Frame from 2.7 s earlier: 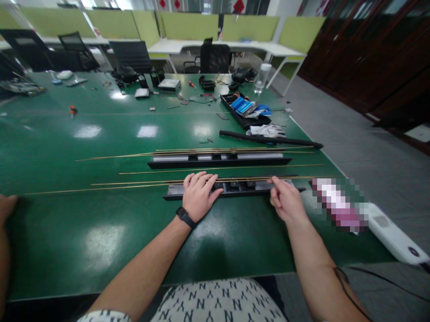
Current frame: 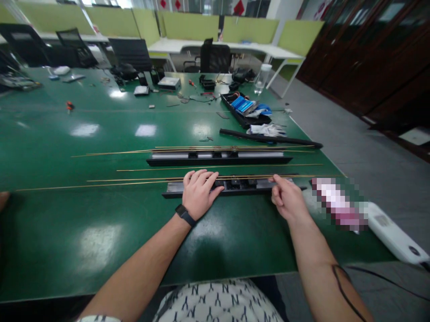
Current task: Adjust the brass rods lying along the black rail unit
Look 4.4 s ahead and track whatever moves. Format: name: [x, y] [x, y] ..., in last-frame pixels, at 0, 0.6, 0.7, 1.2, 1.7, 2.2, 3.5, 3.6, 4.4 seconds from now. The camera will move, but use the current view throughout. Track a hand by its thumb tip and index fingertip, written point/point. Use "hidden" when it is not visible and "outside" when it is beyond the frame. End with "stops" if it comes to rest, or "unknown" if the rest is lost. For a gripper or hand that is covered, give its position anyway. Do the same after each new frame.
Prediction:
right hand: [274, 174]/[272, 179] [279, 175]/[277, 179] [280, 174]/[279, 179] [273, 175]/[270, 179] [285, 173]/[283, 178] [272, 175]/[269, 179] stops

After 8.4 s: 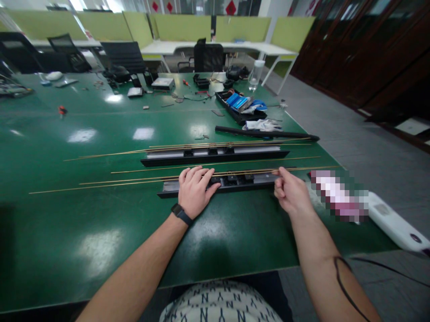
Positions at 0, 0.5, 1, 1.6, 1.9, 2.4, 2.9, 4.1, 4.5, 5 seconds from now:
long thin brass rod: [222, 174] [224, 173] [226, 172] [229, 173] [229, 173] [232, 173] [226, 173] [218, 174] [215, 174] [214, 173]
right hand: [277, 165]/[276, 173] [279, 166]/[277, 173] [278, 165]/[277, 173] [280, 165]/[278, 173] [277, 167]/[277, 173] [276, 167]/[277, 174] [269, 167]/[268, 174] [265, 168]/[264, 174] stops

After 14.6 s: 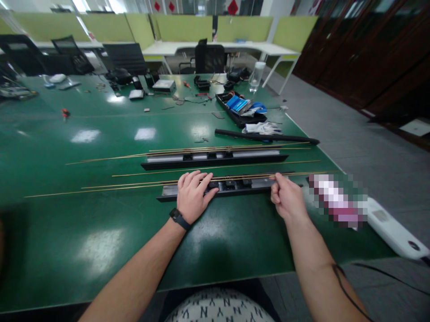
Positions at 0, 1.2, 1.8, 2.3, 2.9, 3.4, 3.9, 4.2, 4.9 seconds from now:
long thin brass rod: [219, 179] [219, 177] [222, 177] [224, 177] [228, 177] [230, 178] [232, 178] stops

